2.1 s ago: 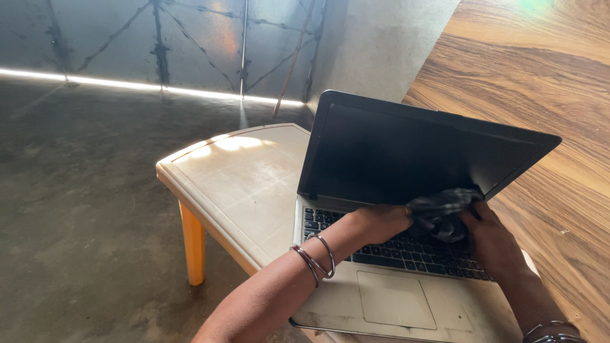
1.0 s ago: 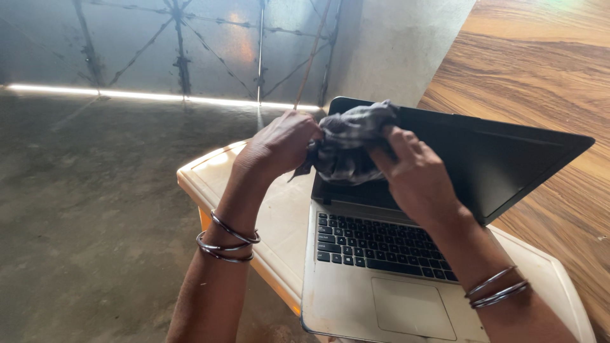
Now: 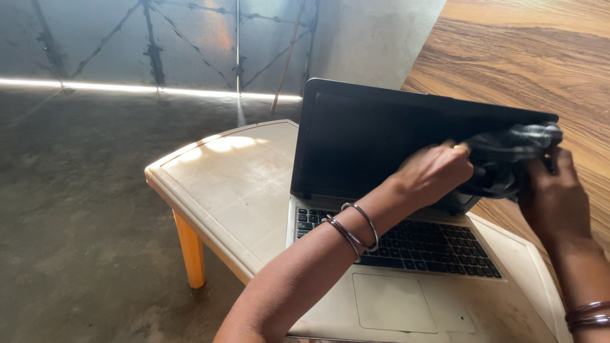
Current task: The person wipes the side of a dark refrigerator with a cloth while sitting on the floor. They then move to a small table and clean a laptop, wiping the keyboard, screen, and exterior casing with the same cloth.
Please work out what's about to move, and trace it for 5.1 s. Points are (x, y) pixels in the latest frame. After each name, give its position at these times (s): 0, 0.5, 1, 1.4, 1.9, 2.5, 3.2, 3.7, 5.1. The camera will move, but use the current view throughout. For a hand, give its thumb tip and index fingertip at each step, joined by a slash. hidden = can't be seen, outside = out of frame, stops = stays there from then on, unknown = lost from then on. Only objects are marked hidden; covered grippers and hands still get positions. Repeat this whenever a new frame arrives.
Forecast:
dark grey patterned cloth: (505, 158) (425, 186) (343, 192) (323, 197) (407, 204) (476, 236) (380, 250) (377, 279) (576, 209)
left hand: (455, 167)/(451, 165) (381, 188)/(383, 188) (304, 190)/(306, 191) (286, 204)/(288, 204) (363, 214)/(369, 216) (423, 242)/(427, 245) (304, 265)/(303, 268) (303, 311)/(296, 303) (502, 240)/(492, 237)
right hand: (519, 175)/(520, 149) (448, 215)/(439, 182) (385, 212)/(355, 187) (366, 214)/(332, 197) (440, 224)/(418, 208) (538, 287)/(496, 257) (415, 298)/(391, 272) (404, 323)/(394, 303) (589, 250)/(573, 227)

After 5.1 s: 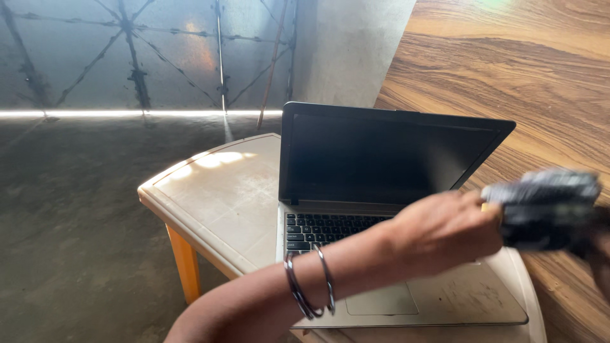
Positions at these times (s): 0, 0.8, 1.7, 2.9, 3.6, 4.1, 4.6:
dark grey patterned cloth: (543, 210) (397, 86) (399, 139) (384, 247) (382, 260) (378, 262) (393, 237)
black and silver laptop: (377, 213) (373, 211) (368, 237) (366, 239) (372, 257) stops
left hand: (477, 243)/(468, 241) (340, 98)/(356, 86) (341, 162)/(352, 153) (320, 286)/(329, 274) (329, 295)/(336, 284) (329, 298)/(326, 291) (324, 276)/(333, 265)
right hand: (563, 248)/(546, 226) (434, 105)/(426, 85) (432, 182)/(430, 156) (427, 284)/(421, 262) (419, 299)/(413, 285) (421, 292)/(413, 281) (438, 276)/(429, 263)

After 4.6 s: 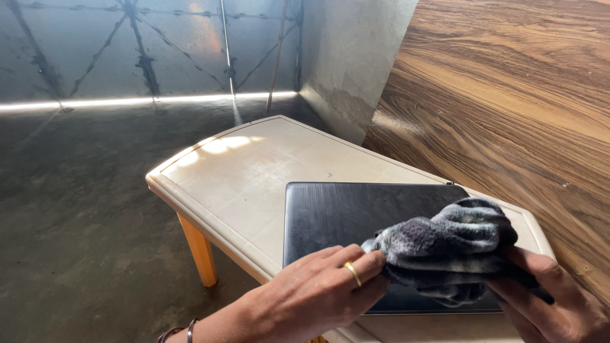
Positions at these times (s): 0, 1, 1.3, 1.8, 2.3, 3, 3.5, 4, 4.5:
dark grey patterned cloth: (446, 250) (314, 229) (319, 207) (349, 184) (401, 178) (467, 188) (492, 204) (506, 227) (522, 250)
left hand: (364, 299)/(375, 287) (276, 261)/(276, 260) (288, 236)/(289, 231) (317, 208)/(320, 205) (370, 197)/(373, 196) (441, 205)/(444, 205) (459, 219)/(462, 221) (459, 239)/(462, 241) (465, 259)/(466, 261)
right hand: (498, 295)/(486, 279) (351, 251)/(342, 241) (357, 227)/(342, 216) (383, 201)/(365, 192) (437, 200)/(414, 188) (507, 215)/(483, 201) (533, 236)/(507, 216) (543, 269)/(521, 246) (566, 298)/(545, 274)

